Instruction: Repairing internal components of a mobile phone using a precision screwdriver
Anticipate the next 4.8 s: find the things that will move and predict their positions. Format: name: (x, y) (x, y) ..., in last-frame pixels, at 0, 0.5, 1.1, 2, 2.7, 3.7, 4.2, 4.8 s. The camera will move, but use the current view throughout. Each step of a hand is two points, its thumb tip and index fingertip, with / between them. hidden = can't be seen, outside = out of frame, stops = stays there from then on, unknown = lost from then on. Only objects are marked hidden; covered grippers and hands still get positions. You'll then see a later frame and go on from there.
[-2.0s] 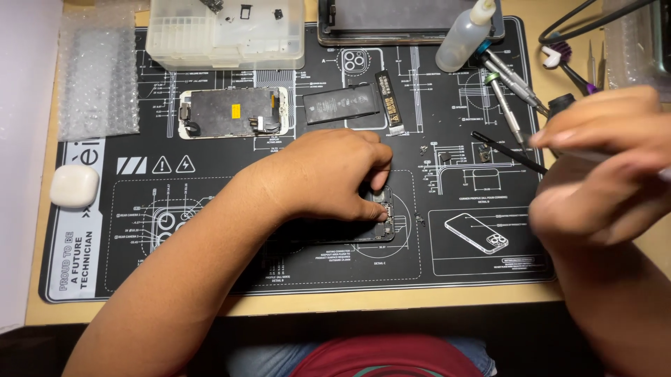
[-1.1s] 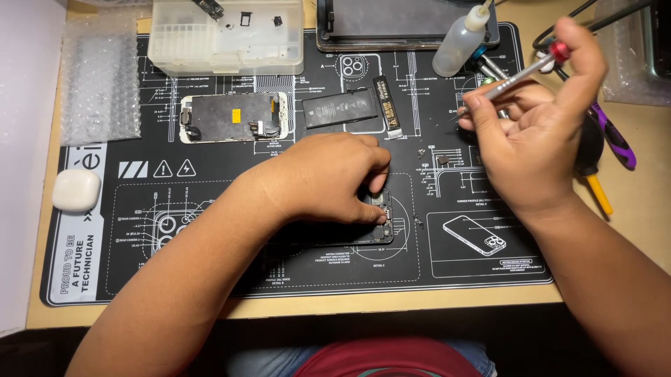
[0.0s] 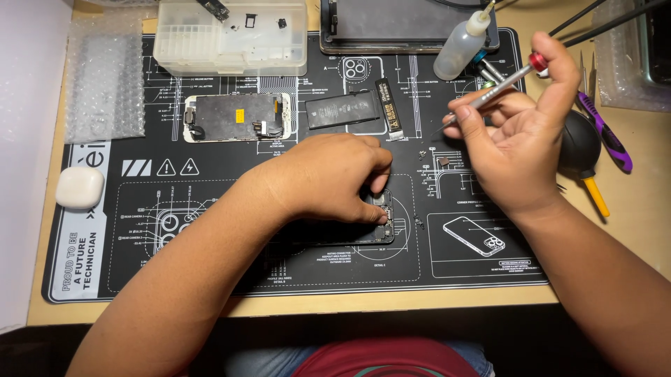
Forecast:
silver precision screwdriver with red cap: (491, 93) (455, 121) (478, 115) (410, 238) (405, 238) (400, 255) stops
right hand: (461, 109)/(535, 45) (431, 138)/(482, 72) (452, 126)/(521, 59) (399, 244)/(421, 235) (395, 243)/(414, 233) (402, 264)/(391, 273) (394, 265)/(398, 270) (399, 269)/(401, 271)

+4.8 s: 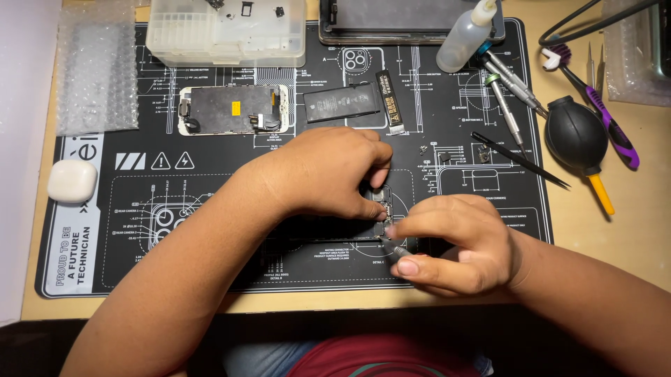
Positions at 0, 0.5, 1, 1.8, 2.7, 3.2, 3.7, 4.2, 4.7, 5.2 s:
silver precision screwdriver with red cap: (403, 254) (397, 253) (524, 151) (587, 124) (575, 116) (469, 201) (450, 242) (449, 234) (477, 205) (502, 190)
small black phone bracket: (421, 219) (421, 219) (421, 219) hidden (391, 166) (390, 190) (410, 204) (417, 188) (427, 170) (453, 174)
left hand: (382, 219)/(370, 188) (381, 218)/(370, 187) (383, 209)/(369, 188) (416, 214)/(416, 217) (389, 157)/(391, 163) (391, 185)/(393, 185) (402, 199)/(406, 199) (409, 205)/(428, 189) (422, 175)/(426, 136) (428, 210)/(418, 210)
right hand: (398, 268)/(400, 270) (396, 266)/(387, 270) (526, 149)/(611, 115) (592, 124)/outside (565, 112)/(649, 44) (456, 194)/(440, 182) (410, 218)/(418, 204) (435, 210)/(415, 192) (428, 181)/(447, 171) (451, 182)/(453, 162)

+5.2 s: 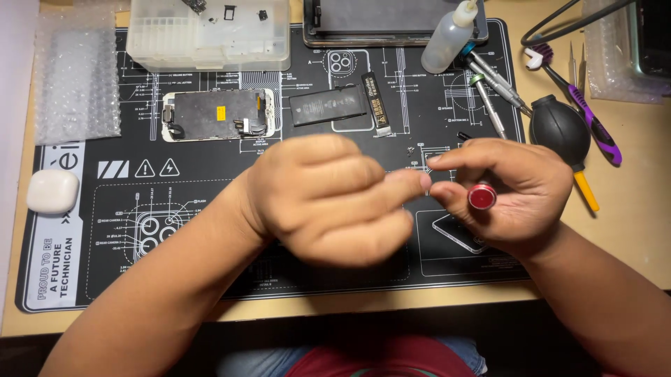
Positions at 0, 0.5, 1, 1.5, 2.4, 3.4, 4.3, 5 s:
silver precision screwdriver with red cap: (483, 191) (488, 209) (487, 196) (479, 174) (446, 226) (411, 253) (434, 225) (454, 195)
small black phone bracket: (429, 177) (427, 198) hidden hidden hidden (371, 232) (376, 232) hidden
left hand: (406, 213)/(398, 214) (405, 226)/(414, 235) (414, 181)/(426, 169) (388, 223)/(381, 223) (381, 224)/(371, 216) (371, 233)/(364, 205) (374, 236)/(368, 216) (375, 222)/(371, 216)
right hand: (434, 183)/(435, 164) (431, 202)/(434, 179) (442, 174)/(435, 165) (440, 146)/(432, 149) (407, 217)/(401, 210) (399, 239)/(379, 233) (411, 212)/(398, 205) (440, 187)/(423, 179)

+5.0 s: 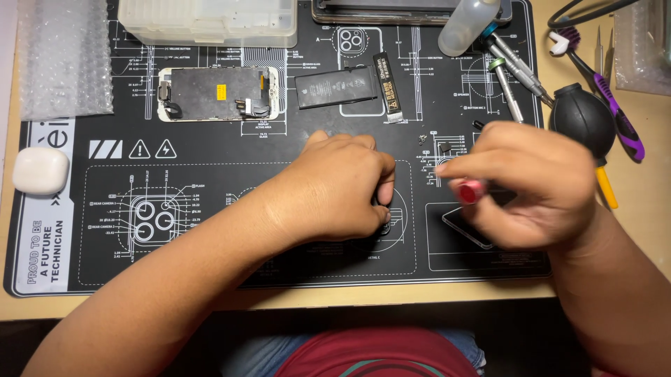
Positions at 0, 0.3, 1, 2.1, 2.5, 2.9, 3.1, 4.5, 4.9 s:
silver precision screwdriver with red cap: (474, 188) (561, 146) (516, 171) (437, 222) (430, 235) (592, 69) (553, 52) (504, 75) (499, 73)
left hand: (383, 213)/(379, 207) (387, 204)/(383, 197) (390, 224)/(378, 204) (391, 222)/(378, 200) (391, 225)/(378, 201) (391, 223)/(382, 185) (392, 225)/(386, 178) stops
right hand: (459, 180)/(440, 170) (551, 143)/(534, 119) (513, 171)/(474, 160) (416, 230)/(412, 226) (413, 245)/(405, 232) (567, 61)/outside (528, 60)/(664, 0) (483, 75)/(555, 17) (478, 73)/(544, 19)

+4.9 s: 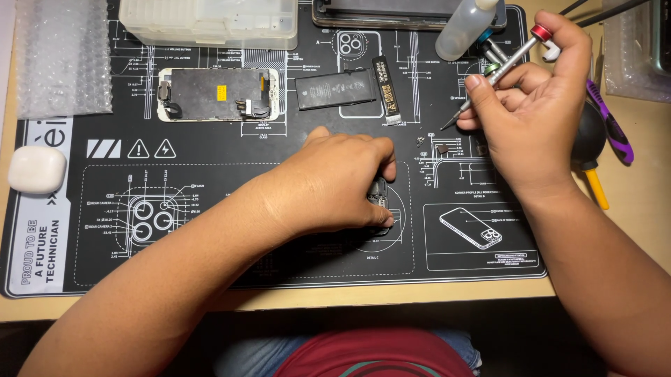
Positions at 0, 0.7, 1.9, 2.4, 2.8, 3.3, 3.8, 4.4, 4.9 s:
silver precision screwdriver with red cap: (495, 78) (495, 77) (422, 206) (418, 206) (414, 214) (410, 224) stops
left hand: (392, 228)/(383, 181) (391, 227)/(383, 182) (380, 183)/(380, 180) (373, 200)/(380, 180) (381, 233)/(380, 186) (381, 227)/(381, 183) stops
right hand: (474, 77)/(538, 26) (474, 78)/(538, 25) (394, 216)/(439, 184) (392, 218)/(433, 188) (392, 223)/(431, 198) (398, 228)/(425, 218) (398, 229)/(421, 210) (396, 231)/(417, 213) (397, 225)/(419, 209)

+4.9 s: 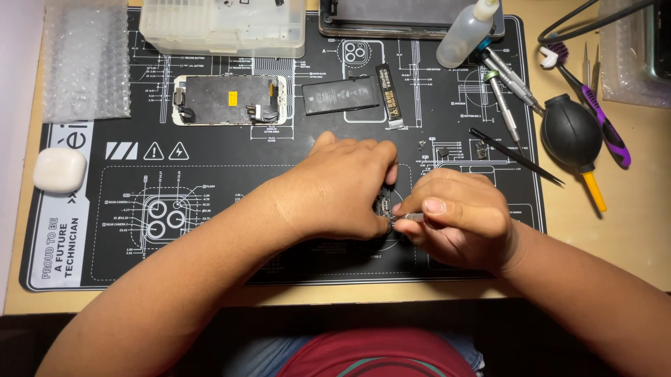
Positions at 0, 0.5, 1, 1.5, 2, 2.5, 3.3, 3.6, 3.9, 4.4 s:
silver precision screwdriver with red cap: (415, 217) (479, 181) (528, 74) (517, 80) (512, 79) (513, 97) (420, 225) (414, 230) (411, 239) (415, 236)
left hand: (384, 225)/(385, 185) (388, 229)/(384, 185) (390, 225)/(386, 182) (391, 225)/(387, 182) (391, 225)/(387, 182) (391, 200)/(385, 179) (387, 221)/(387, 182) stops
right hand: (401, 223)/(422, 207) (468, 180)/(464, 190) (529, 65)/(582, 21) (523, 66)/(571, 26) (516, 68)/(569, 25) (513, 90)/(570, 49) (412, 233)/(435, 214) (402, 238)/(423, 228) (403, 244)/(415, 238) (397, 242)/(410, 233)

